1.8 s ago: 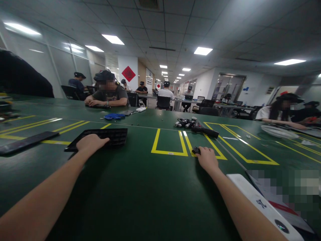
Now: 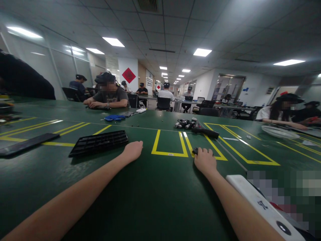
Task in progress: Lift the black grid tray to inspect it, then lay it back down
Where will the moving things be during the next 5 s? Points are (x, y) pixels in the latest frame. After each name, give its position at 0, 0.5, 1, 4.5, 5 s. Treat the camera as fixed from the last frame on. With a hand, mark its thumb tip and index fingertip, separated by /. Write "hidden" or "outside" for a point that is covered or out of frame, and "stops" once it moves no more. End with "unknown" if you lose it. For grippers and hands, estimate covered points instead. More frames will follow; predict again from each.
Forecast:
black grid tray: (99, 143) (102, 142) (127, 137) (175, 162) (175, 163)
small black bracket: (202, 153) (202, 154) (194, 151) hidden hidden
left hand: (144, 147)/(142, 148) (113, 134)/(104, 139) (130, 139)/(121, 142) (162, 158)/(163, 158) (166, 161)/(162, 155)
right hand: (196, 154)/(198, 152) (196, 154)/(199, 152) (190, 153)/(190, 146) unknown

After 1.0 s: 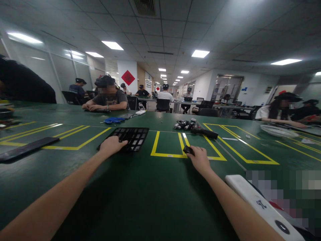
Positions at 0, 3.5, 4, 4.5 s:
black grid tray: (125, 139) (173, 164) (172, 164) (162, 150)
left hand: (128, 141)/(120, 144) (160, 159)/(161, 159) (164, 162)/(161, 157) (152, 152)/(148, 149)

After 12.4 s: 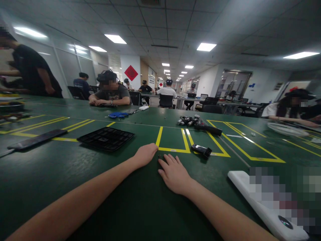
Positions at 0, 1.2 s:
left hand: (157, 149)/(158, 151) (115, 131)/(110, 134)
right hand: (159, 171)/(158, 160) (196, 150)/(198, 146)

